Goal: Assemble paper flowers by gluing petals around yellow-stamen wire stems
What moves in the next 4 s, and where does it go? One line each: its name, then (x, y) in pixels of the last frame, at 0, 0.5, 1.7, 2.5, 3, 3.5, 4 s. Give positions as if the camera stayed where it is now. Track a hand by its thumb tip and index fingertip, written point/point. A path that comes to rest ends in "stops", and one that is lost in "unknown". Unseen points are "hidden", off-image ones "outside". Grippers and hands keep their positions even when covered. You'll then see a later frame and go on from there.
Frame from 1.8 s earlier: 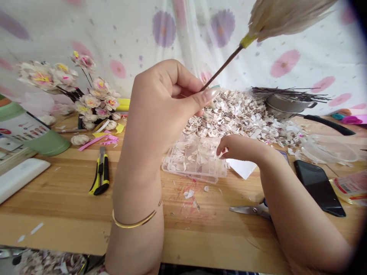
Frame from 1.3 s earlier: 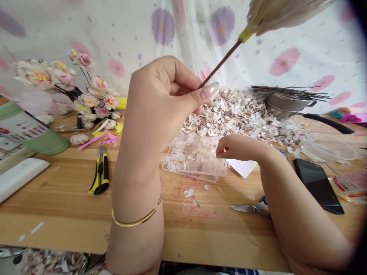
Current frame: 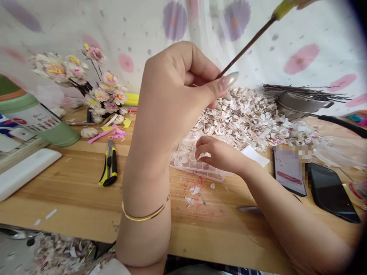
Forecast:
small white petal: hidden hidden hidden (195, 160) (185, 180) (186, 179) (187, 183)
left hand: (224, 83)/(221, 81) (225, 81)/(218, 82) (226, 87)/(223, 81) (225, 84)/(219, 79) (226, 82)/(220, 79) (225, 80)/(217, 77) (241, 68)/(235, 67)
right hand: (202, 159)/(197, 161) (199, 170)/(191, 172) (202, 159)/(197, 156) (199, 158)/(195, 160) (190, 178)/(184, 183) (190, 179)/(182, 184) (190, 167)/(180, 165)

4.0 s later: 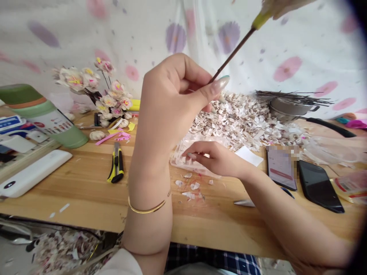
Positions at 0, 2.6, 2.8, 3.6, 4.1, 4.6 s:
cream paper flower on wire stem: (259, 21) (135, 186) (156, 172) (173, 193) (174, 191) (181, 197)
left hand: (223, 85)/(216, 85) (201, 231)/(184, 221) (182, 205)/(174, 206) (183, 221)/(181, 217) (182, 219)/(180, 215) (185, 224)/(185, 218)
right hand: (190, 161)/(181, 160) outside outside (202, 144)/(197, 139) (209, 138)/(205, 139) (201, 138)/(197, 141)

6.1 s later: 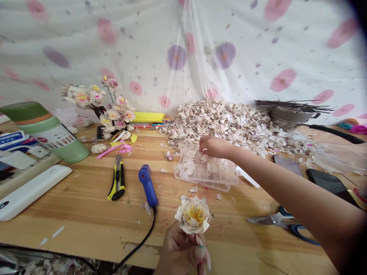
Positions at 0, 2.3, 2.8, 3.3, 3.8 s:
cream paper flower on wire stem: (194, 219) hidden hidden hidden (212, 268)
blue hot glue gun: (148, 185) (148, 185) (146, 187) (152, 176) (301, 257)
right hand: (204, 153)/(200, 154) (199, 188)/(194, 189) (142, 197)/(155, 190) (149, 183)/(153, 186) (254, 230)/(249, 216)

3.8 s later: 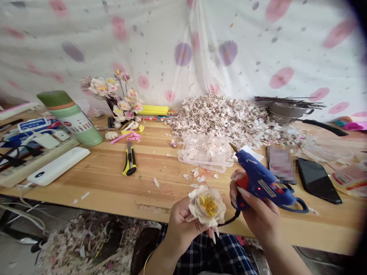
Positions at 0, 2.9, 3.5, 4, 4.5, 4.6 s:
cream paper flower on wire stem: (207, 209) (195, 188) (195, 182) stops
blue hot glue gun: (261, 182) (256, 214) (246, 220) (241, 215) stops
left hand: (211, 225)/(210, 223) (204, 212)/(199, 217) (203, 202)/(197, 211) stops
right hand: (239, 187)/(237, 180) (232, 220)/(235, 224) (216, 215)/(231, 228) (218, 206)/(229, 222) unknown

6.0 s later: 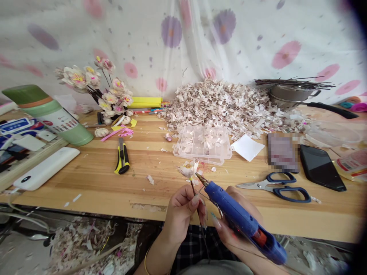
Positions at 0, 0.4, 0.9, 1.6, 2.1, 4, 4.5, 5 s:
cream paper flower on wire stem: (190, 176) (191, 177) (189, 176) (189, 176) (189, 176) (177, 172) (124, 177) (135, 172)
blue hot glue gun: (237, 218) (235, 215) (233, 214) (230, 215) (233, 217) (251, 184) (150, 145) (152, 157)
left hand: (198, 196)/(194, 206) (198, 197)/(194, 206) (198, 198)/(193, 206) (198, 197)/(192, 204) (199, 197)/(192, 204) (186, 194)/(184, 202) (148, 208)/(145, 210) (151, 194)/(152, 200)
right hand: (209, 215)/(225, 220) (208, 211)/(226, 219) (207, 214)/(224, 220) (206, 224)/(216, 216) (205, 218)/(220, 220) (225, 194)/(222, 191) (141, 154)/(140, 147) (162, 153)/(164, 142)

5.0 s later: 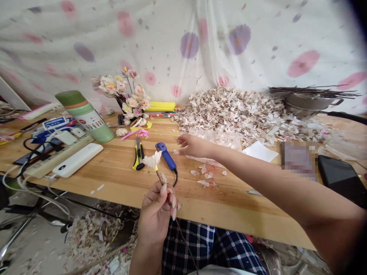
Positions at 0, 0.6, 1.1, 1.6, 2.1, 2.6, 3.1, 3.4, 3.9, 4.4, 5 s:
cream paper flower on wire stem: (155, 167) (179, 161) (185, 160) (185, 160) (188, 160) (198, 158) (189, 156) (187, 157) (187, 161) (187, 161) (206, 163)
small white petal: hidden (208, 175) (208, 175) (208, 175) (209, 175) (214, 177) (216, 181) hidden hidden hidden hidden
left hand: (169, 188)/(168, 194) (190, 179)/(185, 186) (193, 178)/(189, 186) (195, 178)/(189, 184) (197, 179)/(191, 186) (213, 178)/(205, 178) (206, 174)/(199, 176) (202, 175)/(196, 179) (197, 177)/(194, 183) (197, 177)/(195, 183) (211, 180)/(211, 184)
right hand: (176, 153)/(177, 144) (220, 169)/(213, 174) (212, 169)/(207, 171) (215, 164)/(207, 165) (216, 172)/(214, 176) (223, 173)/(221, 177) (225, 176)/(221, 179) (225, 175)/(217, 179) (212, 182)/(211, 188) (215, 176)/(212, 183) (222, 181)/(219, 182)

